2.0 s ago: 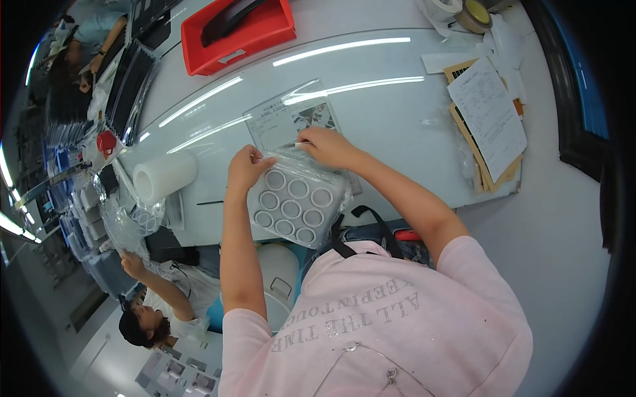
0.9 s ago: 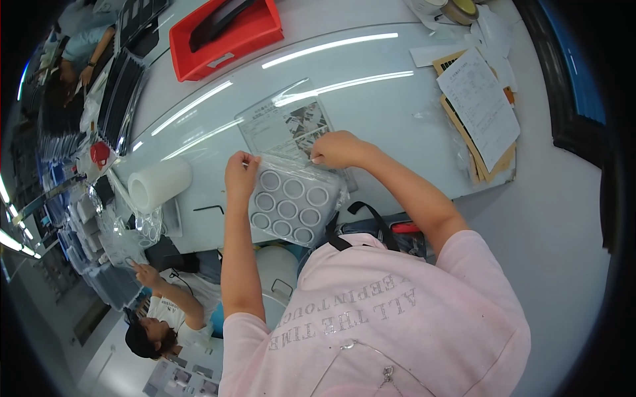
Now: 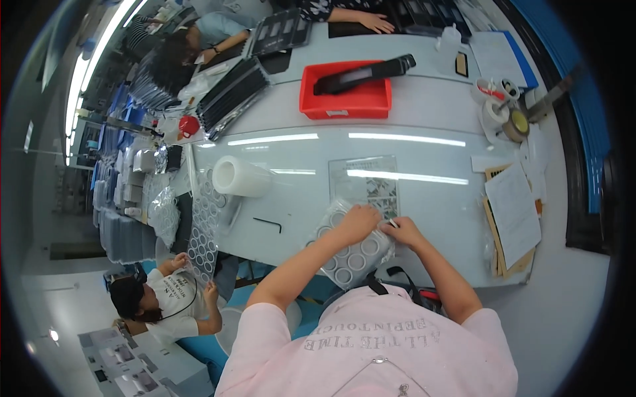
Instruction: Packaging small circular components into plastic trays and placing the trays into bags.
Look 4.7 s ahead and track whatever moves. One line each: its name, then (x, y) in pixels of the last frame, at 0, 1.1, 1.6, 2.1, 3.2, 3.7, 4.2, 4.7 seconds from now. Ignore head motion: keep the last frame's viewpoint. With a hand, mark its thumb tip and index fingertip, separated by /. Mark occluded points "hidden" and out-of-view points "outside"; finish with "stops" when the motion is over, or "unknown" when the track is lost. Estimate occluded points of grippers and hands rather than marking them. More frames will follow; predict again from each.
stack of clear trays holding rings: (352, 248) (348, 245) (351, 248) (347, 251) (342, 249) (341, 252) (339, 249) (340, 242)
clear plastic wrapping film: (352, 246) (351, 242) (353, 246) (349, 248) (346, 248) (345, 251) (340, 245) (341, 237)
small silver utility knife: (394, 223) (391, 225) (399, 230) (394, 230) (396, 236) stops
left hand: (372, 227)/(373, 222) (363, 227)/(362, 216) (383, 224)/(372, 222) (382, 223)/(370, 226) (383, 242)/(373, 235) (383, 246)/(373, 242) (386, 246)/(376, 242) (390, 259)/(387, 251)
right hand: (381, 230)/(388, 233) (381, 230)/(380, 230) (386, 234)/(387, 233) (386, 236)/(388, 235) (382, 239)/(384, 242) (385, 251)/(389, 255) (387, 247)/(386, 251) (390, 246)/(390, 249)

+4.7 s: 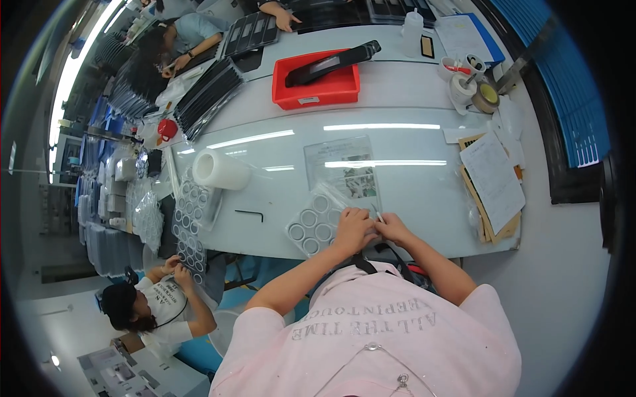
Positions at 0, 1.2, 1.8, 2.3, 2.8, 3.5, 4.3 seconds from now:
stack of clear trays holding rings: (323, 226) (330, 226) (325, 227) (326, 226) (333, 230) stops
clear plastic wrapping film: (324, 220) (337, 218) (328, 221) (329, 221) (336, 225) stops
small silver utility knife: (380, 217) (378, 212) (418, 187) (432, 180) stops
left hand: (375, 236)/(371, 228) (346, 244)/(341, 247) (370, 235)/(368, 229) (367, 230)/(367, 220) (318, 201)/(317, 204) (327, 191)/(317, 199) (328, 187)/(311, 182)
right hand: (374, 226)/(375, 229) (373, 217)/(375, 216) (412, 195)/(414, 190) (370, 200)/(368, 195) (333, 194)/(338, 196) (336, 193)/(334, 185) (328, 190)/(323, 184)

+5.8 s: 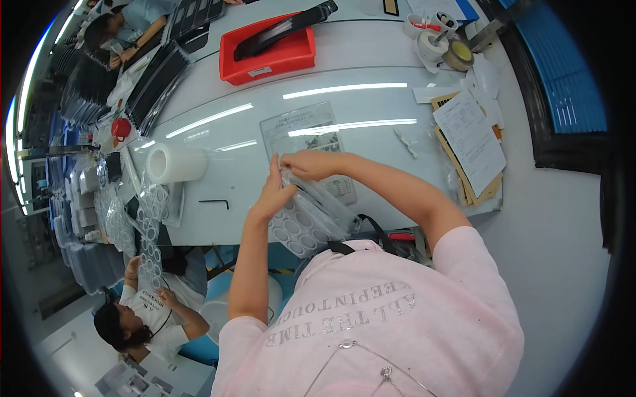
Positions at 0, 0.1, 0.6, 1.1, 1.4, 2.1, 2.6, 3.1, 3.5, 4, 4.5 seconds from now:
stack of clear trays holding rings: (306, 216) (305, 217) (304, 220) (304, 220) (307, 218) (296, 222) (301, 215) (298, 220) (294, 221) (295, 223) (300, 223)
clear plastic wrapping film: (310, 208) (309, 209) (305, 215) (306, 214) (308, 213) (296, 222) (301, 222) (299, 211) (296, 214) (297, 216) (302, 215)
left hand: (292, 189)/(276, 154) (290, 192)/(273, 157) (282, 211)/(263, 170) (284, 197)/(271, 174) (277, 206)/(268, 176) (263, 215)/(249, 186) (269, 214)/(255, 183) (269, 170)/(270, 179) (262, 174)/(263, 184) (260, 179)/(265, 190) (275, 184)/(270, 182)
right hand: (292, 169)/(288, 170) (292, 170)/(288, 173) (280, 172)/(276, 162) (281, 169)/(277, 169) (284, 162)/(280, 161) (276, 198)/(264, 181) (285, 178)/(282, 171) (302, 187)/(300, 184) (312, 200)/(319, 199) (310, 196)/(315, 198) (282, 178)/(289, 184)

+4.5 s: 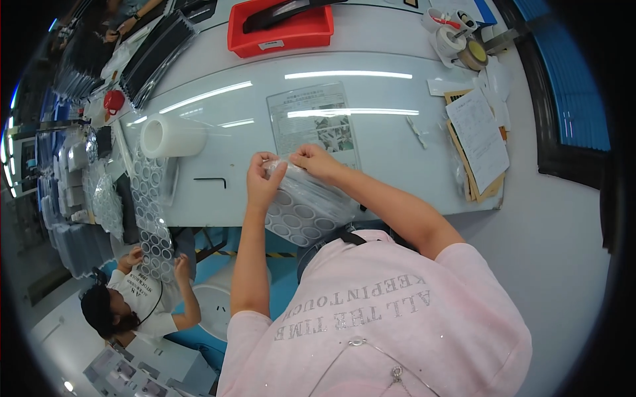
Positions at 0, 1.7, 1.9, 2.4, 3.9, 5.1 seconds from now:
stack of clear trays holding rings: (305, 206) (290, 231) (290, 227) (312, 206) (292, 192) (292, 186)
clear plastic wrapping film: (307, 198) (295, 219) (306, 214) (301, 214) (289, 188) (289, 185)
left hand: (281, 163)/(276, 161) (284, 146)/(298, 162) (282, 142)/(297, 162) (278, 186)/(295, 182) (248, 176)/(259, 168) (261, 182)/(259, 182)
right hand: (288, 158)/(294, 165) (298, 149)/(303, 172) (338, 173)/(339, 192) (301, 182)/(301, 188) (269, 170)/(270, 170) (267, 173)/(265, 172)

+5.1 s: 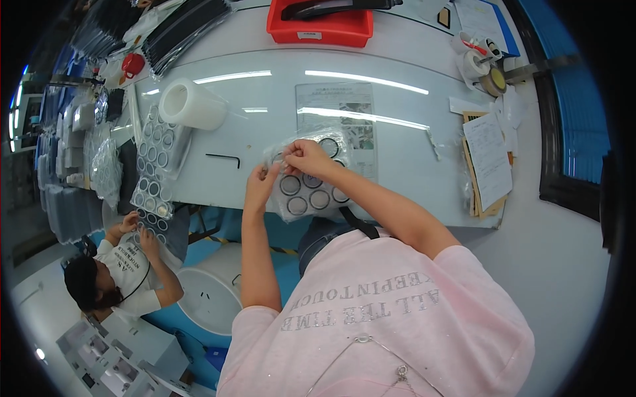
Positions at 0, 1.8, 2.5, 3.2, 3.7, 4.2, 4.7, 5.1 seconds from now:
stack of clear trays holding rings: (309, 177) (328, 164) (317, 175) (307, 173) (306, 178) (287, 156) (301, 159) (319, 185)
clear plastic wrapping film: (306, 175) (335, 180) (322, 192) (313, 193) (310, 191) (300, 173) (330, 164) (378, 144)
left hand: (278, 167)/(274, 168) (320, 204)/(293, 189) (316, 174)/(283, 145) (301, 159)/(276, 141) (310, 166)/(278, 139) (262, 141)/(247, 134) (264, 150)/(264, 142) (270, 166)/(287, 150)
right hand: (286, 158)/(284, 157) (345, 162)/(352, 173) (336, 185)/(341, 194) (344, 170)/(345, 185) (324, 150)/(321, 167) (336, 159)/(344, 163) (417, 117)/(420, 134) (432, 89)/(424, 99)

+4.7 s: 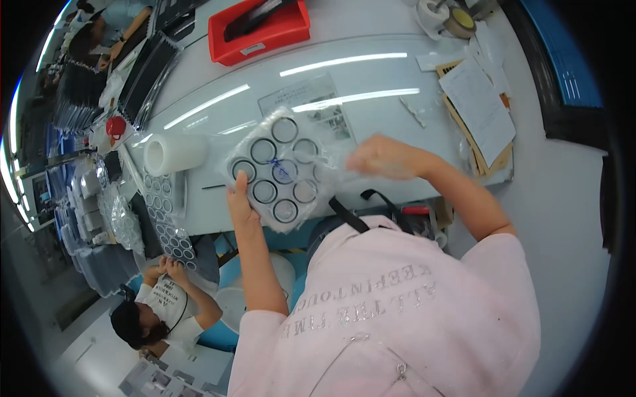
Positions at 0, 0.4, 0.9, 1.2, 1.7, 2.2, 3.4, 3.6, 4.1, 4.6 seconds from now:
stack of clear trays holding rings: (279, 172) (300, 192) (291, 190) (290, 193) (312, 181) (310, 173) (299, 173) (295, 162) (294, 157) (305, 163)
clear plastic wrapping film: (306, 169) (348, 134) (368, 131) (338, 170) (324, 194) (322, 186) (410, 133) (409, 119) (396, 159) (403, 157)
left hand: (240, 176)/(242, 166) (247, 191)/(262, 169) (259, 178)/(272, 162) (278, 165)/(288, 153) (289, 166)/(300, 155) (278, 155)/(280, 151) (263, 186)/(261, 165) (262, 175)/(265, 158) (272, 160)/(256, 161) (279, 156)/(275, 156)
right hand: (382, 91)/(391, 108) (385, 57)/(382, 71) (351, 57)/(346, 74) (319, 171)/(316, 169) (280, 148)/(282, 160) (283, 157)/(294, 164) (422, 83)/(428, 89) (418, 50)/(423, 63) (340, 60)/(370, 80) (403, 64)/(421, 85)

